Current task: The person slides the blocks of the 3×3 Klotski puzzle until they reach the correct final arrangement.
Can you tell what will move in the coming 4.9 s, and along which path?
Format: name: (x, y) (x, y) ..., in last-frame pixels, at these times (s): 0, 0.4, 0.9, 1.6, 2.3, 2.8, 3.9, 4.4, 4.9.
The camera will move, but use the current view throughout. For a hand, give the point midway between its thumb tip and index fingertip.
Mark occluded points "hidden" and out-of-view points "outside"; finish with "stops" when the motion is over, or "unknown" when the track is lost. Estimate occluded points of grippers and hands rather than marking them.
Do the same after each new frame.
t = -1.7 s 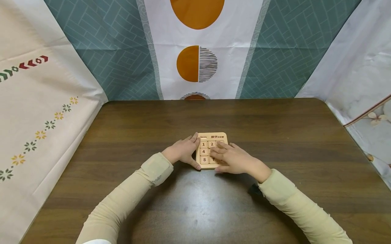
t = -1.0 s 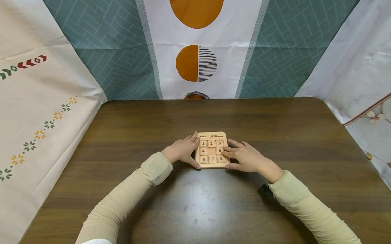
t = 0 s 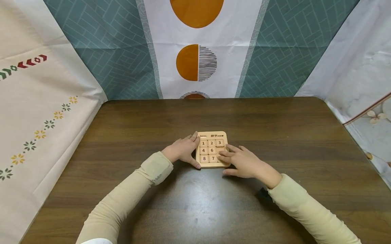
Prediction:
wooden tile numbered 6: (212, 150) (212, 150) (212, 150) (212, 150) (212, 150) (212, 150) (213, 158) stops
wooden tile numbered 7: (213, 159) (213, 159) (213, 159) (217, 158) (221, 158) stops

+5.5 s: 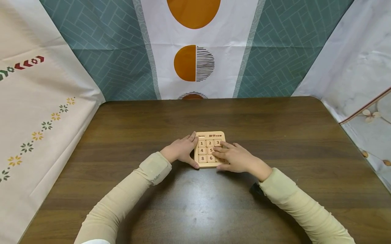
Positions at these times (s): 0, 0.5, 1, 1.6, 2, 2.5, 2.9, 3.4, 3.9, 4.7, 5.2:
wooden tile numbered 6: (211, 158) (211, 158) (211, 158) (211, 159) (213, 158) (220, 158) hidden hidden hidden hidden hidden
wooden tile numbered 7: (219, 159) (219, 158) (219, 154) (218, 150) stops
wooden tile numbered 8: (202, 159) (202, 159) (202, 159) (202, 159) (202, 159) (202, 159) (202, 159) (203, 158) (211, 158) hidden hidden
right hand: (212, 161) (216, 166) (219, 163) (213, 165) (214, 168) (220, 167) (208, 168) (205, 169) (213, 168) (202, 165) (203, 171)

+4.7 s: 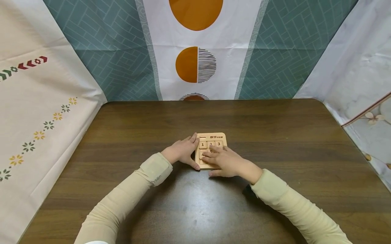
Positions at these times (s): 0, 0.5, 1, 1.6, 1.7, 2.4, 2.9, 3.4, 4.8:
wooden tile numbered 5: (211, 151) (211, 151) (211, 152) (210, 152) (210, 152) (203, 152) stops
wooden tile numbered 7: (219, 151) (219, 151) (219, 151) (219, 151) (219, 151) (219, 151) (219, 151) (219, 151) (211, 152)
right hand: (203, 167) (204, 173) (212, 163) (212, 162) (212, 162) (206, 162) (218, 160) (221, 161) (221, 168)

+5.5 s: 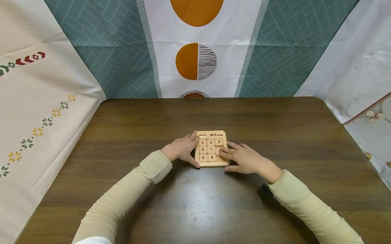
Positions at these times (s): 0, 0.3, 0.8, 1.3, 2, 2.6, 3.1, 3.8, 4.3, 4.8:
wooden tile numbered 8: (212, 157) (212, 157) (212, 157) (214, 158) (220, 157) hidden hidden hidden hidden hidden
right hand: (220, 161) (219, 159) (212, 169) (214, 169) (222, 168) (212, 159) (212, 163) (212, 167) (205, 161) (205, 161)

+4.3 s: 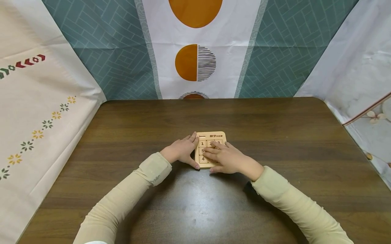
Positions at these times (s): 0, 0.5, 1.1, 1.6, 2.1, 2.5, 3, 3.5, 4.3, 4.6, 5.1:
wooden tile numbered 5: (203, 151) (204, 151) (212, 151) stops
wooden tile numbered 7: hidden hidden (212, 159) hidden hidden hidden (212, 159) (212, 159) (206, 159) stops
wooden tile numbered 4: (203, 159) (203, 159) (203, 159) (203, 159) (203, 156) (203, 153) stops
right hand: (204, 162) (205, 162) (213, 162) (206, 169) (205, 166) unknown

